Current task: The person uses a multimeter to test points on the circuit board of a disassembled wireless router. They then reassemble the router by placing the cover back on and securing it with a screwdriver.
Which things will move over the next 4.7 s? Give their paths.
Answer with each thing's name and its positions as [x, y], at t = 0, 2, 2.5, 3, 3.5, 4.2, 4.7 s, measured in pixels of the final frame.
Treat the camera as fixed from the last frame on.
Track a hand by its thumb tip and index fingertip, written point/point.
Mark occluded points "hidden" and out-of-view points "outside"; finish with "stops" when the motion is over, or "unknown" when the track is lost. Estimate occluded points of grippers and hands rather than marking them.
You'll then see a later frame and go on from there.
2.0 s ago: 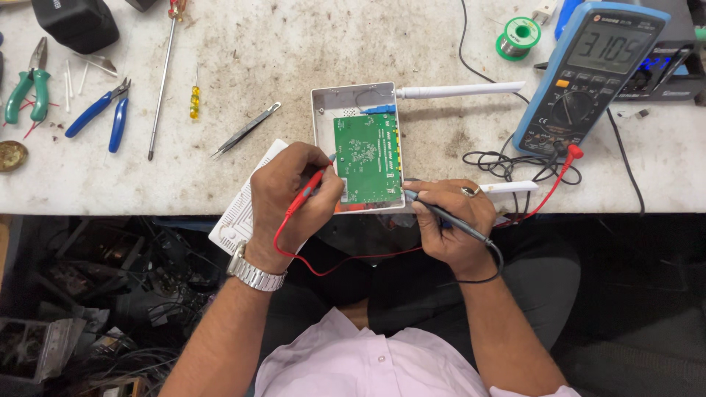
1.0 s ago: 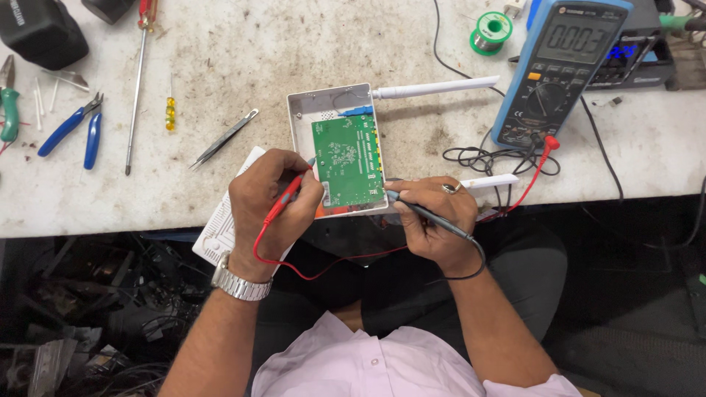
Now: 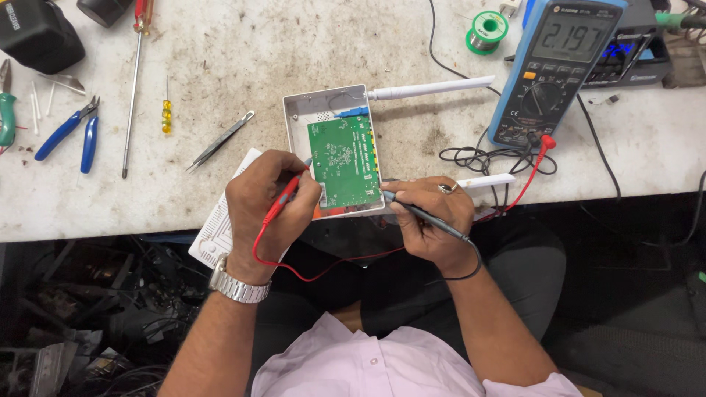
red multimeter probe: [282, 198] [637, 368] hidden hidden hidden hidden hidden
blue digital multimeter: [552, 74] [552, 74] [552, 74] [546, 76] [652, 38] [567, 94] [567, 94]
white vented router cover: [235, 214] [235, 214] [235, 214] [235, 214] [235, 214] [235, 214] [248, 205]
left hand: [307, 173]/[301, 168] [370, 357]/[379, 336] [353, 354]/[357, 330] [357, 351]/[362, 328] [353, 357]/[359, 334] [295, 304]/[290, 271] [222, 243]/[209, 211]

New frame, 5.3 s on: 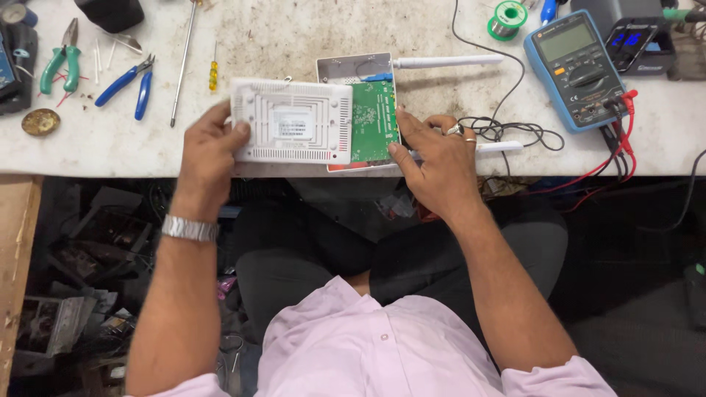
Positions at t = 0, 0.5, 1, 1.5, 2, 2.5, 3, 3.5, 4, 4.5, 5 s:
white vented router cover: [291, 122] [318, 104] [316, 104] [308, 117] [300, 115] [302, 113] [302, 114] [301, 116] [302, 117] [301, 118] [307, 112]
small yellow screwdriver: [213, 72] [213, 72] [213, 72] [213, 72] [213, 72] [213, 72] [211, 68] [316, 190] [324, 189] [331, 189] [320, 180]
left hand: [251, 117]/[249, 90] [273, 30]/[277, 41] [292, 30]/[279, 55] [287, 68]/[272, 59] [334, 165]/[328, 146] [330, 159]/[326, 149] [227, 62]/[199, 62] [315, 204]/[315, 185] [330, 183]/[322, 196] [331, 201]/[330, 178] [306, 182]/[313, 172]
right hand: [391, 150]/[396, 110] [394, 147]/[395, 112] [393, 148]/[396, 110] [361, 164]/[366, 106] [365, 160]/[362, 102] [372, 161]/[363, 101] [360, 183]/[360, 103] [364, 182]/[360, 104] [364, 183]/[358, 104] [362, 188]/[356, 106] [365, 186]/[362, 104]

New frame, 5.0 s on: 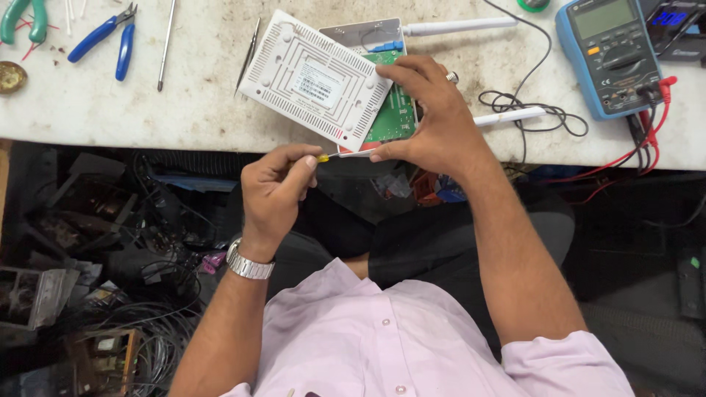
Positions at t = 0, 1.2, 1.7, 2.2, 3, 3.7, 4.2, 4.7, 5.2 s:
white vented router cover: [316, 81] [334, 75] [342, 69] [350, 68] [364, 74] [361, 69] [361, 72] [367, 83] [362, 82]
small yellow screwdriver: [327, 158] [256, 143] [278, 64] [281, 52] [294, 42] [299, 33] [297, 19] hidden hidden
left hand: [312, 160]/[320, 149] [233, 118]/[253, 122] [313, 43]/[284, 17] [323, 39]/outside [342, 41]/outside [338, 26]/outside [335, 17]/outside [345, 33]/[338, 16] [369, 31]/[344, 7]
right hand: [375, 166]/[378, 75] [376, 166]/[387, 61] [390, 156]/[397, 57] [392, 159]/[403, 57] [388, 156]/[412, 59] [392, 156]/[404, 65] [391, 155]/[409, 93] [388, 154]/[404, 59] [385, 138]/[412, 48]

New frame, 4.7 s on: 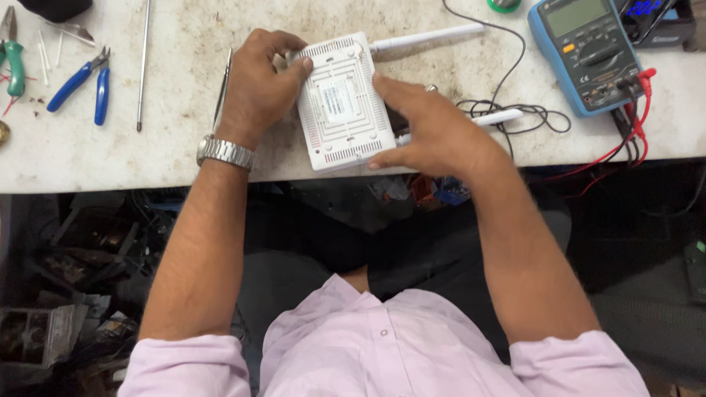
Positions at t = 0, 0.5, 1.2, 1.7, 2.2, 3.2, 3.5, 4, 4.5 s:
white router body with circuit board and antennas: [345, 105] [338, 103] [356, 117] [355, 71] [357, 83] [364, 86] [361, 85] stops
white vented router cover: [342, 101] [336, 102] [355, 122] [357, 85] [359, 98] [363, 101] [362, 100] [363, 100] [356, 102]
left hand: [314, 55]/[307, 38] [335, 53]/[309, 30] [294, 118]/[299, 117] [298, 66]/[298, 28] [307, 69]/[309, 50] [314, 84]/[309, 62] [312, 79]/[307, 59] [321, 85]/[312, 65] [319, 81]/[313, 65]
right hand: [370, 171]/[376, 74] [365, 155]/[383, 63] [409, 111]/[427, 92] [408, 62]/[421, 14] [410, 66]/[414, 46] [416, 87]/[418, 54] [429, 74]/[424, 43] [408, 81]/[418, 60] [376, 85]/[391, 55]

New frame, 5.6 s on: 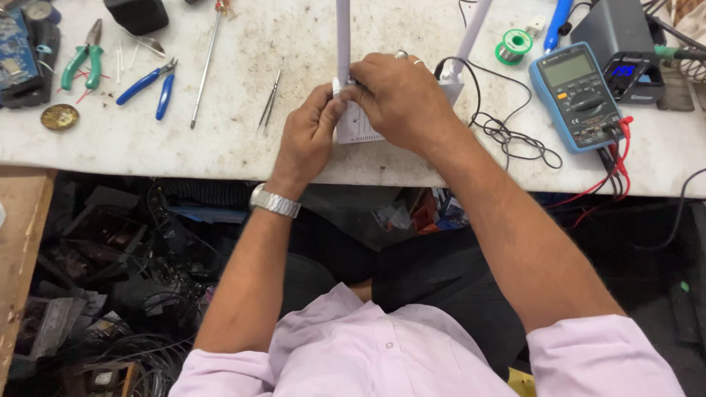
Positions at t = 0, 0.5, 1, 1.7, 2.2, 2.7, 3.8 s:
white router body with circuit board and antennas: [386, 108] [400, 73] [389, 108] [380, 105] [369, 102] [448, 118] [432, 121]
white vented router cover: [370, 124] [407, 94] [388, 122] [372, 120] [359, 118] hidden [431, 122]
small yellow screwdriver: hidden [333, 129] [331, 129] [330, 130] [333, 142] hidden [342, 201]
left hand: [347, 101]/[350, 87] [359, 112]/[354, 76] [359, 105]/[352, 76] [351, 122]/[342, 100] [354, 138]/[340, 115] [399, 152]/[377, 106] [363, 187]/[353, 175]
right hand: [349, 84]/[358, 80] [459, 43]/[428, 32] [399, 93]/[417, 58] [362, 90]/[364, 64] [336, 98]/[328, 47] [434, 161]/[475, 100] [478, 118]/[499, 78]

